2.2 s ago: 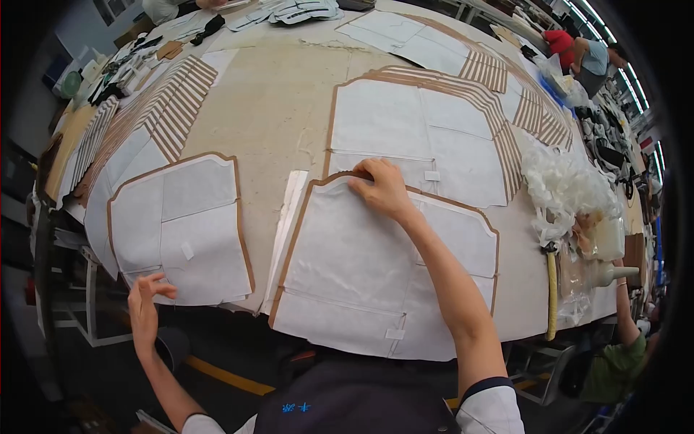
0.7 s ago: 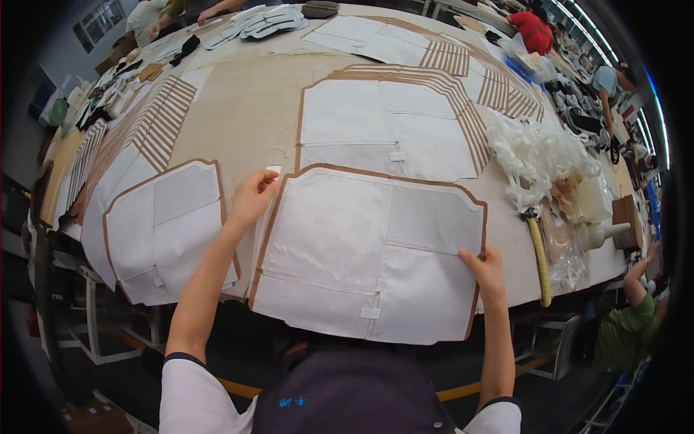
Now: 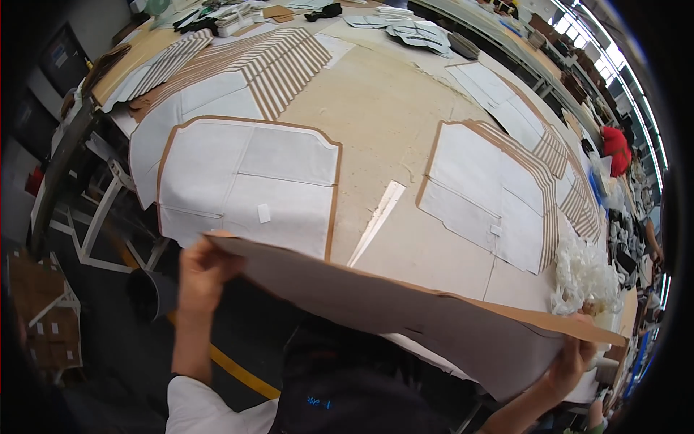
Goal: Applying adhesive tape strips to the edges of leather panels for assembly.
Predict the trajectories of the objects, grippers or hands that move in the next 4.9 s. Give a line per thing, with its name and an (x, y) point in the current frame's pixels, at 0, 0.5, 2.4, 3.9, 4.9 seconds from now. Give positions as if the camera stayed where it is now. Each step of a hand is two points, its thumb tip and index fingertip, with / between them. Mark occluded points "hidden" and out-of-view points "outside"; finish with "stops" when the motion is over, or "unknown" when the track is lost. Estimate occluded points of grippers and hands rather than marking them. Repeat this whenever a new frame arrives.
white leather panel with brown edges: (396, 317) (227, 184) (247, 184) stops
white leather panel with brown edges: (490, 195) (490, 195) (476, 313) (428, 310) (428, 310)
left hand: (232, 259)/(232, 240) (148, 139)/(150, 137) (415, 173)/(427, 202) (553, 251)/(549, 249) (546, 239)/(545, 232)
right hand: (561, 329)/(562, 319) (315, 164)/(313, 170) (441, 372)/(453, 351) (558, 277)/(562, 272) (606, 326)/(606, 321)

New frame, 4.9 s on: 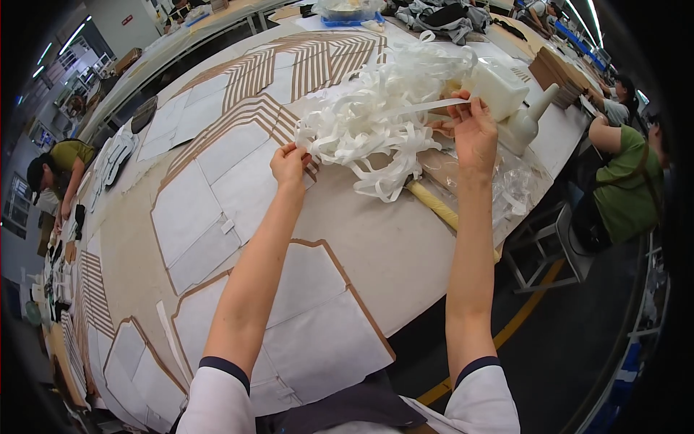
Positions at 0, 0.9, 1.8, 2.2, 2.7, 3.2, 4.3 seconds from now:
white adhesive tape strip: (425, 105) hidden (233, 306) (204, 339) (204, 371) (206, 351) (215, 330)
left hand: (303, 147)/(297, 143) (386, 154)/(384, 126) (224, 348)/(229, 336) (218, 359)/(219, 345) (182, 367)/(191, 367) (217, 368)/(215, 358) (213, 350)/(207, 337)

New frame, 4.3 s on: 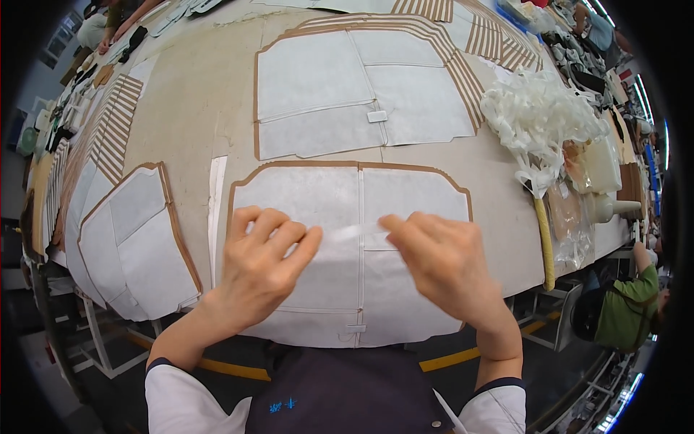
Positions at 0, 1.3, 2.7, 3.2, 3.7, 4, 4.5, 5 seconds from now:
white adhesive tape strip: (347, 232) (348, 177) (350, 178) (351, 177) (362, 177) stops
left hand: (307, 255)/(323, 237) (319, 174)/(311, 182) (320, 176)/(308, 182) (322, 176)/(308, 180) (349, 218)/(360, 187) (347, 219)/(359, 187) (344, 217)/(358, 189) (345, 214)/(360, 184)
right hand: (399, 248)/(386, 230) (376, 173)/(385, 177) (377, 174)/(389, 178) (378, 174)/(390, 178) (386, 180)/(397, 183) (443, 180)/(445, 189) (437, 183)/(444, 189) (435, 181)/(445, 189)

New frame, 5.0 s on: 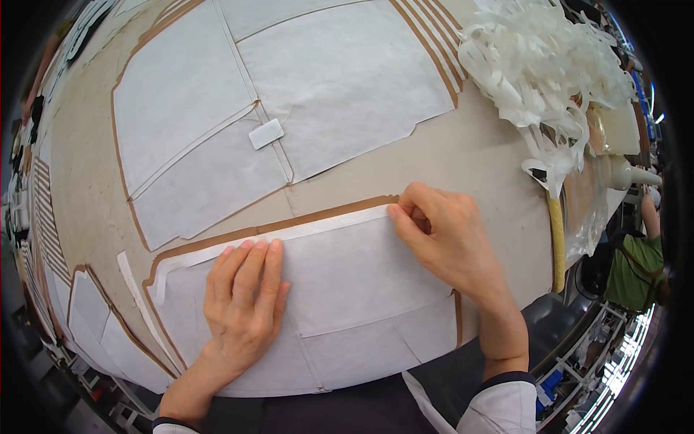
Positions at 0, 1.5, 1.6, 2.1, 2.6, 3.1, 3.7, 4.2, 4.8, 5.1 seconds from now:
white adhesive tape strip: (280, 234) (293, 230) (290, 231) (283, 232) (288, 232) (296, 229) (303, 227) stops
left hand: (273, 283)/(275, 247) (369, 271)/(384, 227) (363, 269)/(382, 230) (368, 266)/(378, 233) (373, 267)/(383, 235) (370, 271)/(391, 228) (378, 270)/(395, 225) (379, 270)/(393, 220) (391, 268)/(402, 219) (391, 267)/(409, 223)
right hand: (395, 208)/(413, 217) (423, 233)/(433, 232) (418, 233)/(428, 228) (395, 218)/(405, 223) (408, 214)/(419, 221) (419, 223)/(428, 229) (429, 232)/(436, 233) (432, 229)/(439, 233) (429, 227)/(438, 236) (434, 230)/(438, 230)

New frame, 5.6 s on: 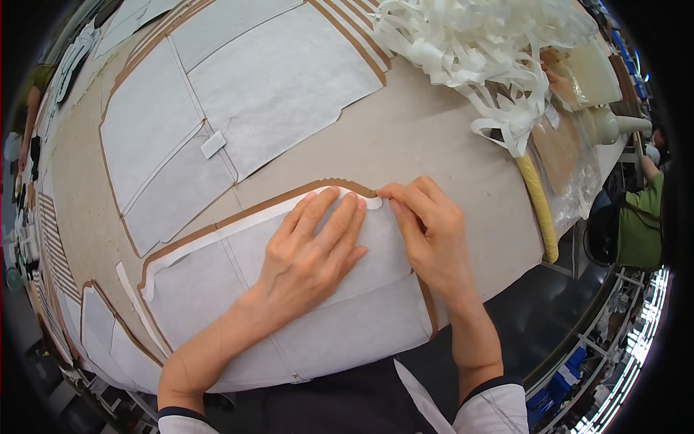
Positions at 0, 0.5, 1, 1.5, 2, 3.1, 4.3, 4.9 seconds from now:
white adhesive tape strip: (252, 220) (251, 220) (248, 220) (250, 219) (255, 218) (238, 225) (227, 235) (222, 242)
left hand: (350, 248)/(359, 207) (349, 230)/(356, 206) (346, 232)/(358, 212) (348, 232)/(363, 206) (341, 233)/(369, 205) (319, 274)/(338, 240) (179, 280)/(179, 276) (154, 274)/(157, 277)
right hand: (399, 202)/(390, 197) (389, 202)/(387, 199) (383, 198)/(387, 187) (382, 197)/(384, 190) (410, 214)/(410, 208) (402, 225)/(384, 202) (259, 252)/(231, 235) (249, 258)/(228, 242)

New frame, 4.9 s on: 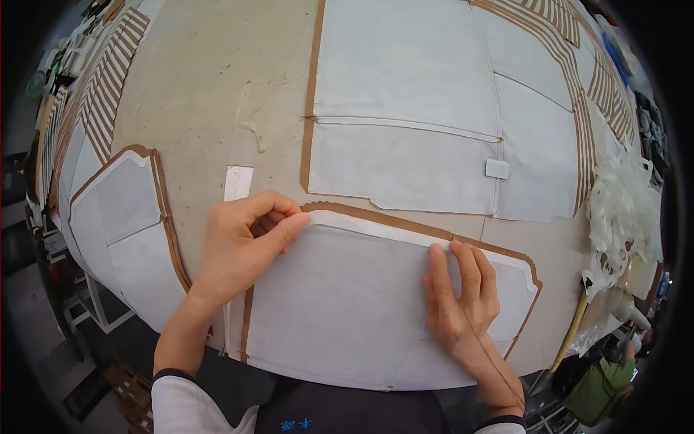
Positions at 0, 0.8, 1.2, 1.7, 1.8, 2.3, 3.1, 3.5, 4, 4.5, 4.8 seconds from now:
white adhesive tape strip: (410, 237) (412, 236) (413, 228) (412, 224) (412, 224) (411, 224) (404, 225) (444, 233) stops
left hand: (305, 218)/(299, 221) (310, 215)/(302, 220) (311, 212)/(303, 215) (282, 241)/(280, 237) (280, 239)/(276, 239) (277, 241)/(273, 240) (263, 245)/(261, 238) (270, 258)/(273, 234) (320, 266)/(328, 245) (336, 252)/(347, 228) (339, 248)/(343, 218)
right hand: (436, 271)/(438, 250) (436, 273)/(439, 244) (365, 261)/(358, 219) (355, 255)/(333, 216) (356, 255)/(332, 216) (349, 256)/(324, 219) (313, 270)/(294, 235) (310, 281)/(307, 239) (371, 228)/(375, 215) (380, 217)/(376, 215) (382, 215)/(376, 210)

